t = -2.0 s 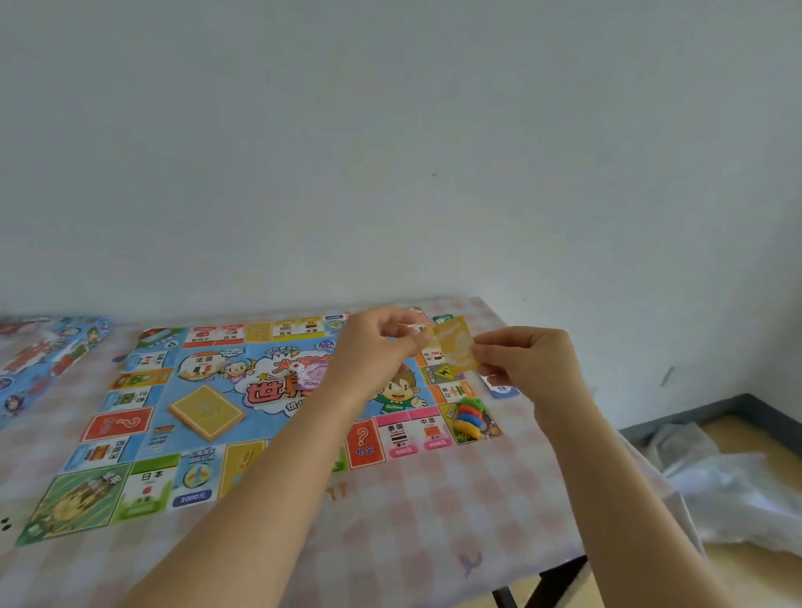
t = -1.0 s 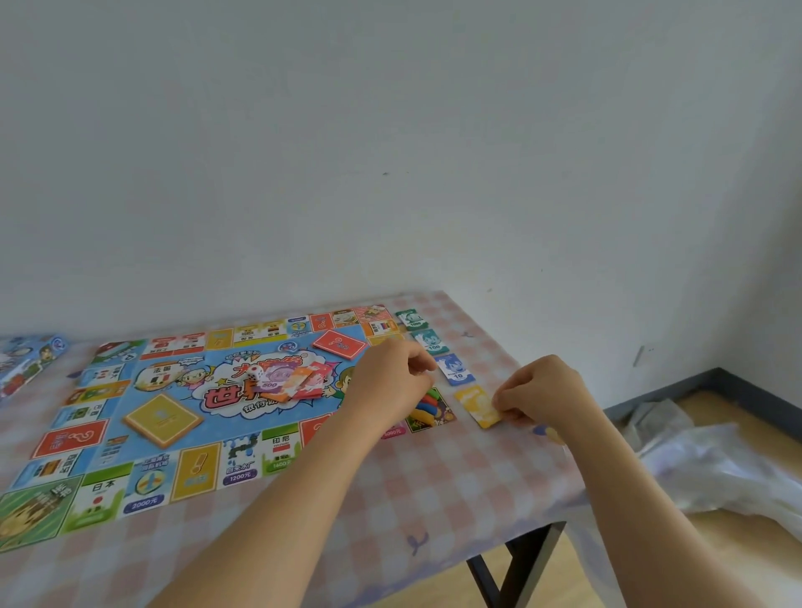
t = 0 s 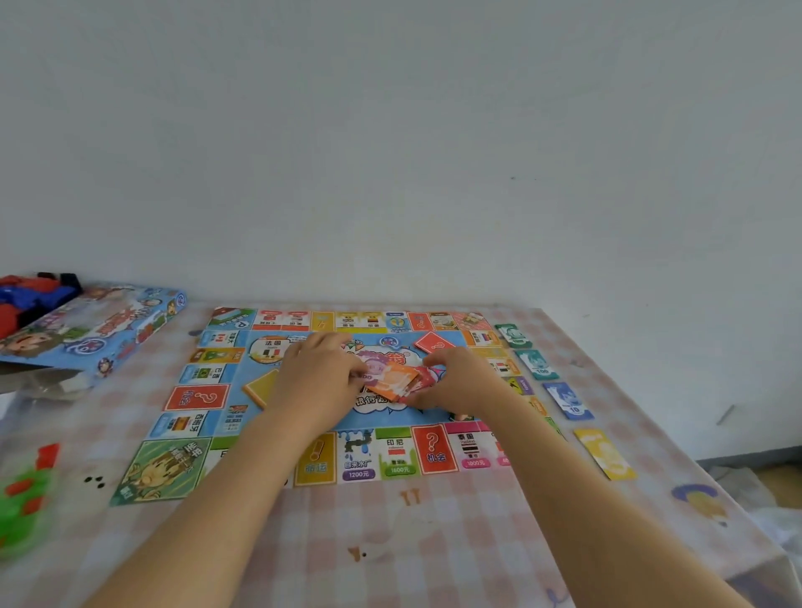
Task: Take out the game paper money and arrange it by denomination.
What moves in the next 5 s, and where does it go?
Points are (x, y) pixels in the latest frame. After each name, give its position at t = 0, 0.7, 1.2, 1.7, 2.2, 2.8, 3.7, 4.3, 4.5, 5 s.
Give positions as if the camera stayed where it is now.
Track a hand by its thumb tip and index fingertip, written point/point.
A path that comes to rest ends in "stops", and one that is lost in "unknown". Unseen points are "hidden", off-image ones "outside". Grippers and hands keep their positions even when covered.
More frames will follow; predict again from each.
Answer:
pink paper money stack: (421, 380) (414, 370) (412, 366) (406, 380) (419, 376) (399, 370) (386, 360) (385, 356) (383, 358) (387, 362)
orange paper money stack: (393, 381) (403, 388) (401, 382) hidden hidden hidden (355, 378) stops
left hand: (368, 368)/(373, 355) (408, 380)/(392, 372) (401, 384)/(392, 380) (384, 367)/(386, 376) (351, 340)/(353, 348) (397, 360)/(394, 361) (359, 340)/(358, 342) (357, 338)/(354, 339) (358, 338)/(353, 339) (361, 353)/(358, 356)
right hand: (407, 398)/(418, 358) (436, 407)/(422, 369) (421, 388)/(415, 366) (420, 381)/(413, 365) (447, 373)/(435, 359) (405, 355)/(391, 332) (437, 353)/(423, 345) (427, 350)/(403, 342) (426, 353)/(410, 352) (422, 378)/(391, 350)

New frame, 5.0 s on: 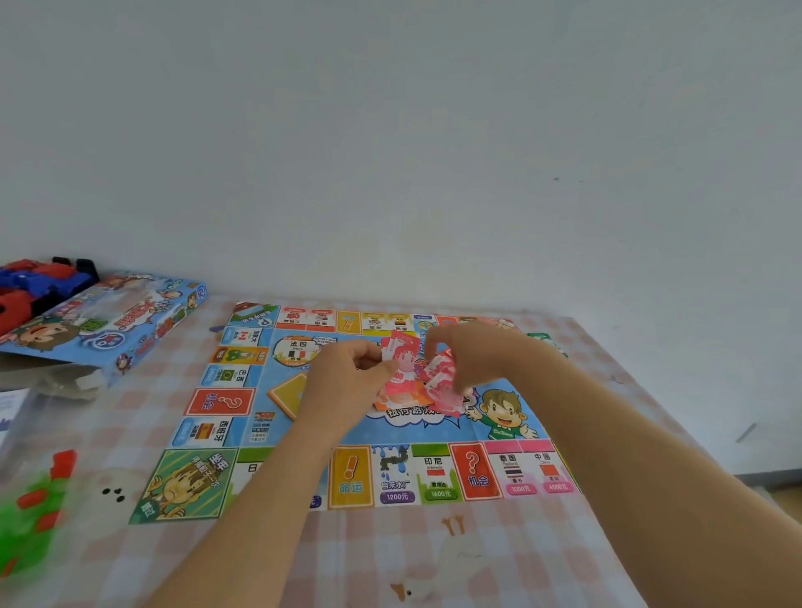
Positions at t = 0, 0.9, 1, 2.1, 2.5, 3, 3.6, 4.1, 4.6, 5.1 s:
pink paper money stack: (424, 372) (431, 381) (431, 380) (449, 386) (453, 386) (442, 372) (446, 385) (451, 384) (452, 391) (459, 404)
left hand: (396, 361)/(394, 364) (398, 349)/(396, 353) (399, 348)/(398, 351) (434, 366)/(428, 371) (451, 393)/(447, 387) (441, 378)/(430, 347) (447, 381)/(445, 371) (449, 385)/(449, 379) (448, 372)/(438, 396) (455, 376)/(466, 364)
right hand: (458, 391)/(424, 357) (462, 407)/(428, 366) (462, 411)/(429, 374) (470, 411)/(476, 385) (463, 388)/(447, 366) (471, 369)/(467, 355) (455, 352)/(460, 339) (475, 370)/(466, 358) (462, 405)/(463, 401) (455, 409)/(451, 401)

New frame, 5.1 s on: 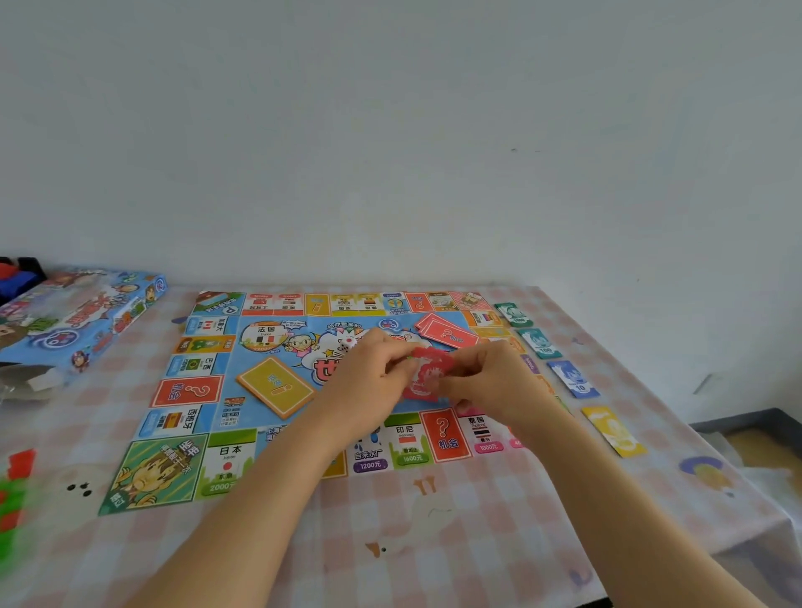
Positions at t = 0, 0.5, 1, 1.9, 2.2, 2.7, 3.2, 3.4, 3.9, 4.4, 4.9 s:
pink paper money stack: (427, 374) (429, 377) (429, 377) (425, 379) (418, 363) (412, 344) (411, 351) (405, 349) (495, 356) (608, 332) (559, 305)
left hand: (421, 348)/(432, 336) (428, 353)/(436, 337) (423, 346)/(431, 335) (421, 351)/(430, 335) (408, 337)/(413, 330) (387, 326)/(391, 321) (387, 331)/(388, 327) (385, 329)/(389, 323) (468, 323)/(475, 318) (562, 318)/(559, 317) (535, 304)/(535, 290)
right hand: (424, 379)/(420, 372) (432, 377)/(427, 372) (426, 381)/(421, 384) (423, 380)/(417, 381) (421, 364)/(419, 361) (400, 353)/(416, 323) (400, 362)/(412, 323) (397, 360)/(408, 339) (507, 359)/(509, 358) (621, 340)/(629, 337) (570, 313)/(570, 309)

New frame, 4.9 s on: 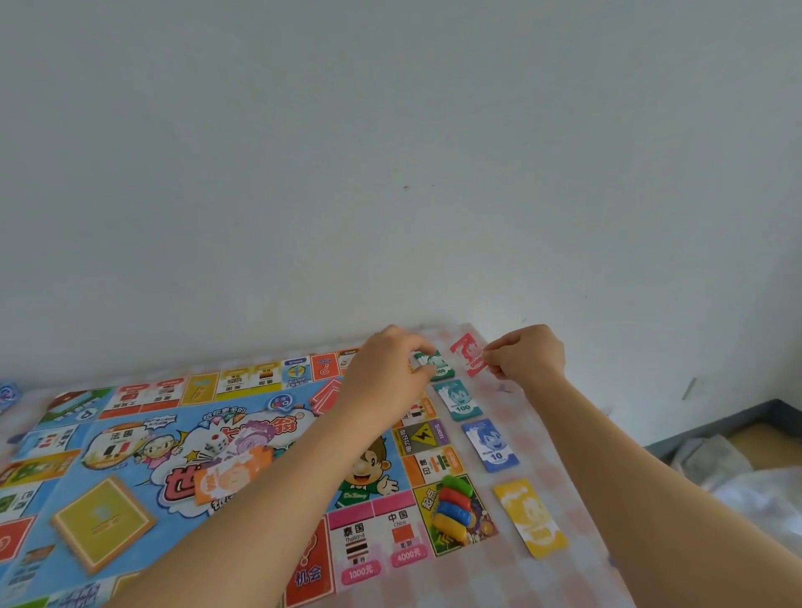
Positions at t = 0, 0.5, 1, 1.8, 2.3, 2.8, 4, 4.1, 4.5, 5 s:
orange paper money stack: (232, 476) (232, 476) (232, 476) (227, 481) (216, 484) (160, 420) (123, 426) (127, 426) (94, 424) (75, 426)
purple paper money stack: (254, 438) (254, 438) (254, 438) (254, 438) (254, 438) (254, 438) (265, 464) (287, 468) (247, 454) (253, 451)
small white die: (215, 441) (215, 441) (215, 441) (215, 441) (215, 441) (215, 441) (215, 441) (215, 441) (215, 441) (201, 450)
left hand: (435, 359)/(438, 342) (413, 352)/(417, 341) (300, 372)/(309, 364) (229, 474)/(232, 448) (218, 467)/(223, 448) (193, 413)/(139, 440) (176, 426)/(182, 411) (178, 426)/(186, 412) (150, 423)/(160, 412) (137, 425)/(141, 414)
right hand: (490, 357)/(486, 355) (490, 359)/(488, 365) (387, 370)/(373, 377) (259, 490)/(261, 455) (240, 485)/(267, 451) (245, 412)/(237, 384) (257, 490)/(271, 442) (271, 494)/(283, 454) (227, 476)/(270, 431) (248, 464)/(266, 418)

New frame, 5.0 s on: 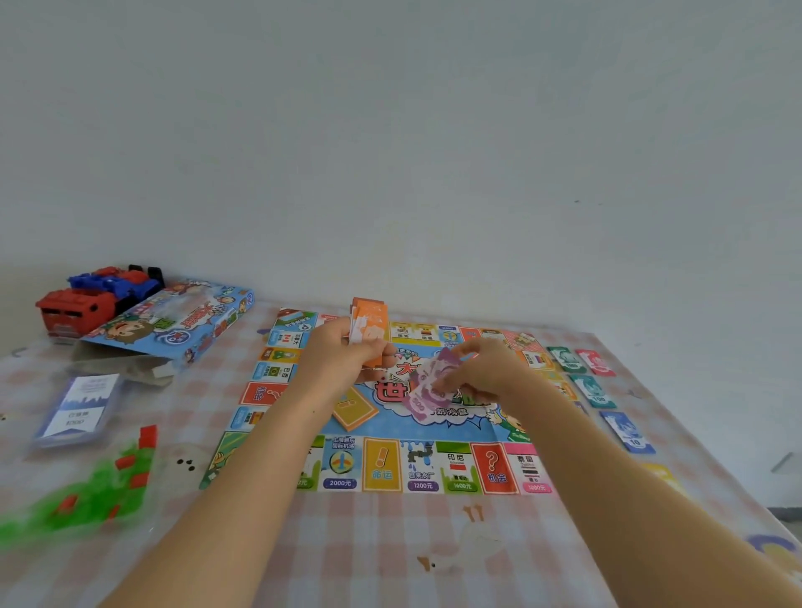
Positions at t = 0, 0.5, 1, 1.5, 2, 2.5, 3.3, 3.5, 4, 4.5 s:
orange paper money stack: (368, 326) (374, 335) (344, 323) (373, 333) (408, 344) (427, 365) (430, 367) (433, 368) (436, 377) (463, 362)
purple paper money stack: (432, 385) (460, 451) stops
brown paper money stack: hidden hidden hidden hidden (395, 325) (398, 338) (402, 339) (400, 340) (393, 346) (411, 377)
small white die: (392, 377) (385, 379) (378, 380) (413, 373) (429, 378) stops
left hand: (380, 339)/(383, 332) (387, 347)/(389, 339) (362, 338)/(360, 331) (390, 348)/(389, 345) (426, 357)/(414, 348) (421, 355)/(418, 349) (416, 352)/(416, 346) (408, 348)/(412, 343) (394, 342)/(397, 339) (412, 371)/(416, 361)
right hand: (436, 392)/(445, 363) (461, 424)/(458, 393) (371, 378)/(376, 356) (418, 376)/(418, 363) (439, 325)/(437, 330) (435, 346)/(437, 345) (434, 352)/(433, 354) (438, 351)/(437, 347) (433, 375)/(431, 372) (459, 362)/(457, 360)

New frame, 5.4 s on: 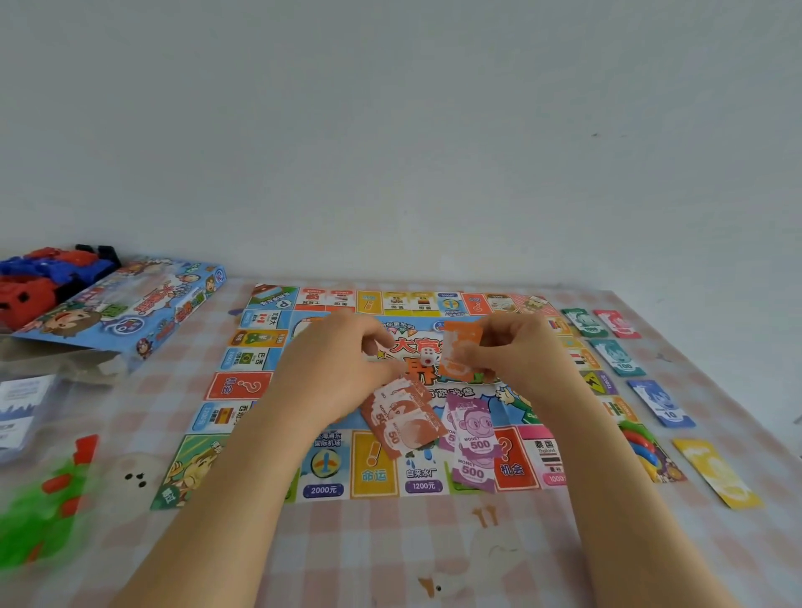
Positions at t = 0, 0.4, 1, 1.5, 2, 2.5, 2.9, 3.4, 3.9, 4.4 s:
orange paper money stack: (460, 350) (434, 361) (426, 333) (584, 319) (667, 357) (661, 361) stops
purple paper money stack: (469, 440) (469, 440) (469, 440) (469, 440) (469, 440) (469, 440) (469, 440) (467, 432) (510, 333) (509, 408)
left hand: (412, 356)/(398, 333) (426, 344)/(429, 337) (404, 317)/(413, 320) (491, 302)/(492, 298) (571, 300)/(577, 298) (525, 295)/(533, 292) (450, 342)/(455, 335) (430, 353)/(432, 342) (490, 353)/(473, 324) (494, 398)/(485, 372)
right hand: (454, 348)/(456, 343) (433, 359)/(426, 352) (445, 336)/(442, 330) (597, 324)/(603, 321) (678, 362)/(683, 360) (692, 337)/(678, 338) (470, 446)/(467, 383) (461, 453)/(456, 382) (490, 353)/(500, 339) (499, 421)/(505, 408)

